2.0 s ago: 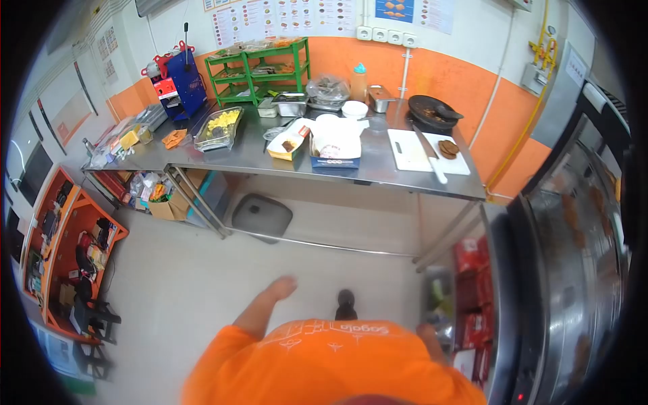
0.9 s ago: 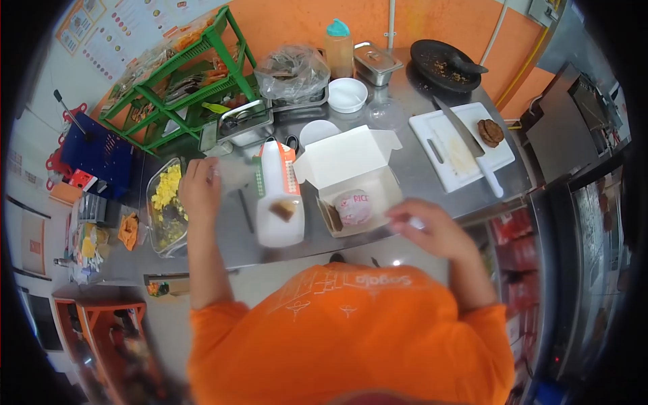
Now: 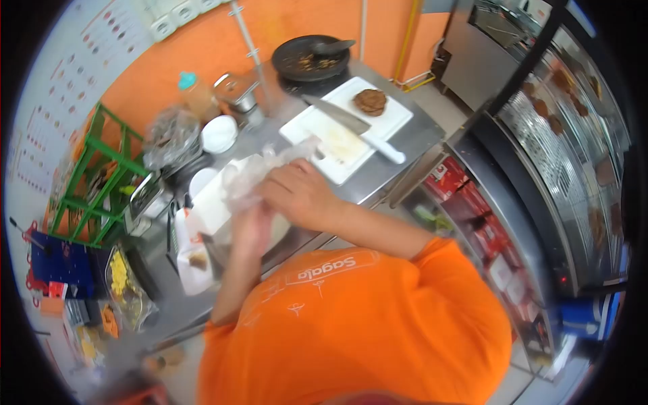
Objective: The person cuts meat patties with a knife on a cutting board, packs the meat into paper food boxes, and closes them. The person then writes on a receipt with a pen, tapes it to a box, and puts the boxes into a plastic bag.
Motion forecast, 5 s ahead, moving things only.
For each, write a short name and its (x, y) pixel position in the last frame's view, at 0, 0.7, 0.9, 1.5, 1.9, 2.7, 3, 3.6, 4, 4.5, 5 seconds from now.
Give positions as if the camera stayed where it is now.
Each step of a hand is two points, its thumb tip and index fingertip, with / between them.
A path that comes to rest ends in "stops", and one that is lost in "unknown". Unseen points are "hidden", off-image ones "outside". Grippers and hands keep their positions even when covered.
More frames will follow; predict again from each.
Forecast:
brown meat patty: (371, 100) (371, 100) (371, 100) (371, 100) (371, 100) (371, 100) (378, 101) (376, 103) (349, 96) (340, 124) (340, 124)
left hand: (259, 193)/(262, 179) (419, 118)/(420, 113) (424, 111)/(439, 114) (476, 138)/(476, 132) (485, 146)/(484, 134) (391, 79)/(377, 68) (393, 103)/(382, 84) (383, 109)/(375, 85) (362, 97)/(358, 89) (315, 102)/(304, 101) (331, 99)/(315, 103)
right hand: (273, 199)/(267, 193) (443, 181)/(444, 175) (455, 179)/(455, 174) (482, 191)/(488, 181) (469, 194)/(472, 192) (488, 240)/(487, 240) (471, 226)/(473, 224) (440, 200)/(441, 196) (427, 195)/(428, 191) (385, 148)/(384, 130) (401, 152)/(395, 136)

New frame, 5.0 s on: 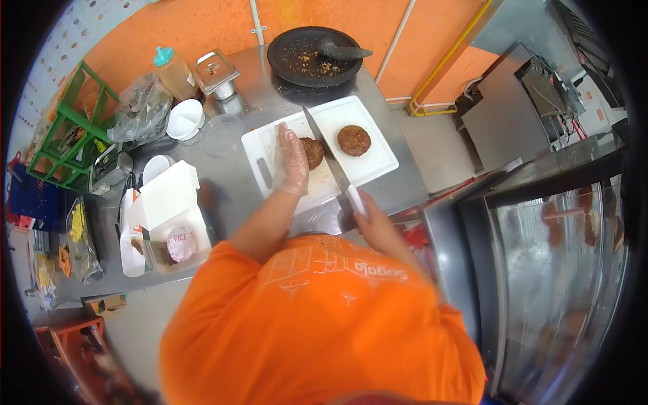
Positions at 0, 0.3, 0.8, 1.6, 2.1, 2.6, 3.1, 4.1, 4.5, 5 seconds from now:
white-handled kitchen knife: (333, 165) (329, 163) (322, 165) (336, 158) (336, 163) (322, 168) (330, 163) (409, 199) (394, 198) (385, 192)
left hand: (293, 132)/(281, 125) (243, 137)/(243, 122) (317, 118)/(313, 107) (327, 111)/(326, 99) (322, 120)/(320, 108) (305, 125)/(302, 111) (288, 120)/(284, 98) (324, 149)/(327, 148) (313, 154)/(325, 152) (318, 167)/(320, 157)
right hand: (357, 217)/(361, 194) (367, 219)/(366, 193) (347, 207)/(341, 179) (358, 198)/(353, 167) (361, 207)/(351, 175) (345, 216)/(338, 181) (357, 217)/(356, 187) (419, 255)/(425, 229) (418, 247)/(418, 222) (441, 215)/(425, 196)

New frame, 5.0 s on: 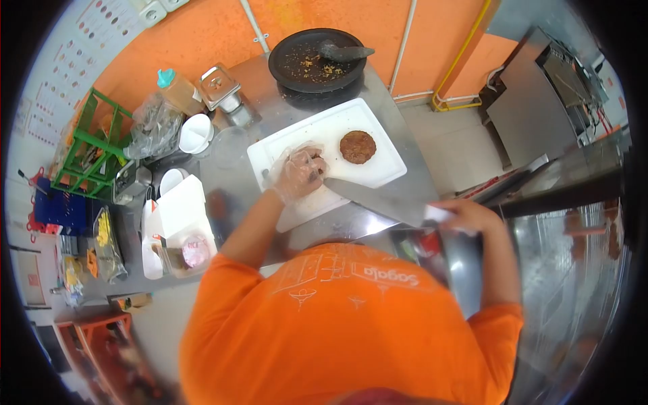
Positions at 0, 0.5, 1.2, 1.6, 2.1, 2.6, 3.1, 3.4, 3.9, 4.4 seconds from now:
white-handled kitchen knife: (385, 204) (373, 188) (261, 224) (242, 228) (417, 199) (406, 176) (409, 160) (383, 160) (374, 157) (383, 150)
brown meat patty: (312, 169) (309, 173) (200, 230) (204, 245) stops
left hand: (319, 177)/(320, 167) (312, 184)/(317, 172) (209, 237)/(206, 226) (185, 247)/(180, 238) (249, 222)/(237, 199) (374, 157)/(363, 124) (360, 132)/(348, 110) (350, 118)/(350, 106) (342, 119)/(344, 106) (350, 116)/(352, 111)
right hand: (446, 228)/(431, 205) (435, 199)/(417, 187) (322, 219)/(300, 200) (316, 234)/(286, 209) (427, 246)/(437, 230) (428, 227)/(431, 200) (438, 215)/(438, 185) (415, 203)/(398, 172) (406, 204)/(390, 170) (417, 193)/(398, 161)

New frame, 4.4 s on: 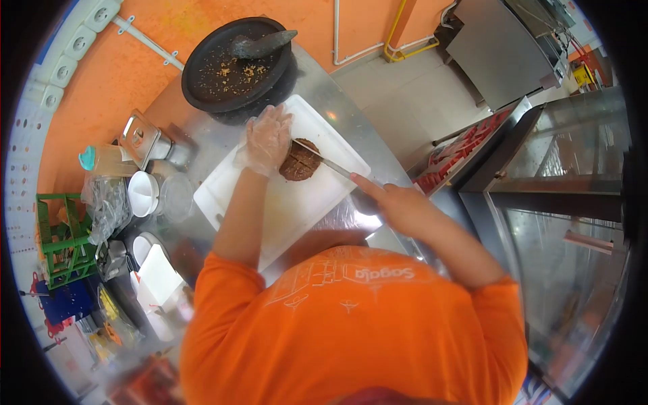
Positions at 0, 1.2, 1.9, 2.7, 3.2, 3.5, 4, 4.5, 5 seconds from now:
white-handled kitchen knife: (334, 166) (321, 193) (344, 166) (399, 194) (377, 191) (362, 189) (306, 194) (159, 318) (206, 227)
brown meat patty: (300, 160) (300, 160) (300, 160) (302, 157) (300, 176) (290, 176) (250, 181) (140, 317) (160, 324)
left hand: (286, 127)/(289, 116) (269, 145)/(269, 130) (251, 158)/(242, 134) (316, 168)/(311, 148) (315, 196)/(313, 176) (310, 179)/(301, 166) (254, 191)/(245, 183) (129, 343)/(120, 344) (148, 333)/(148, 328)
right hand: (387, 206)/(355, 177) (373, 233)/(341, 205) (394, 236)/(384, 196) (445, 229)/(435, 197) (443, 212)/(429, 189) (428, 206)/(412, 185) (371, 207)/(349, 185) (189, 330)/(163, 318) (275, 272)/(253, 245)

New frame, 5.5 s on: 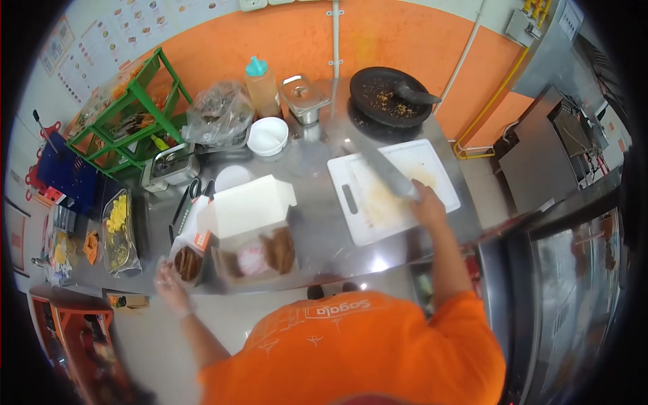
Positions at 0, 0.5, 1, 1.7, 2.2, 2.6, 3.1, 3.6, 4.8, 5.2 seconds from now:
brown meat patty: (280, 251) (280, 251) (280, 251) (249, 264) (216, 271) (208, 279) (135, 325) (93, 280) hidden hidden
brown meat patty: (188, 263) (188, 263) (188, 263) (164, 278) (164, 283) (150, 305) (109, 345) (80, 312) hidden hidden
large white and blue paper food box: (252, 232) (252, 232) (252, 232) (234, 244) (201, 252) (194, 263) (125, 310) (88, 273) hidden hidden
small paper food box with orange and green print: (191, 246) (191, 246) (191, 246) (158, 264) (158, 268) (144, 289) (98, 333) (73, 303) hidden hidden
left hand: (168, 262)/(168, 256) (370, 238)/(375, 225) (199, 290)/(188, 277) (162, 294)/(159, 281) (159, 291)/(163, 286) (146, 315)/(152, 308) (111, 354)/(116, 349) (82, 320)/(86, 317) (170, 387)/(177, 392) outside
right hand: (413, 200)/(417, 178) (380, 234)/(380, 226) (385, 175)/(388, 157) (260, 248)/(269, 238) (217, 243)/(219, 245) (205, 246)/(207, 246) (127, 299)/(130, 299) (88, 261)/(90, 261) (166, 394)/(165, 383) outside

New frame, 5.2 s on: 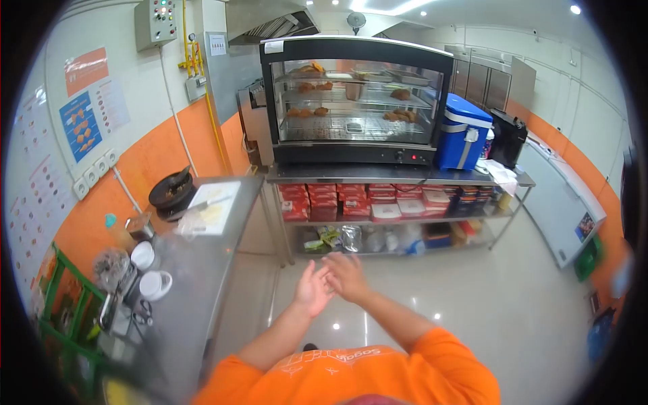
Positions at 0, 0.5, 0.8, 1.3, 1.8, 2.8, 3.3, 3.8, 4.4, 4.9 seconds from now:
white paper receipt: (273, 47) (273, 47) (273, 47) (276, 46) (273, 172) outside outside outside hidden hidden
black pen: hidden hidden hidden hidden hidden (149, 370) (150, 398) outside outside outside
left hand: (324, 267)/(327, 256) (283, 125)/(281, 118) (275, 69)/(270, 59) (269, 45)/(258, 42) (280, 186)/(261, 182) outside outside unknown
right hand: (325, 280)/(325, 260) (366, 131)/(364, 133) (364, 113)/(376, 108) (351, 115)/(364, 106) (274, 175)/(265, 173) (164, 374)/(158, 368) (152, 402)/(154, 403) outside outside unknown

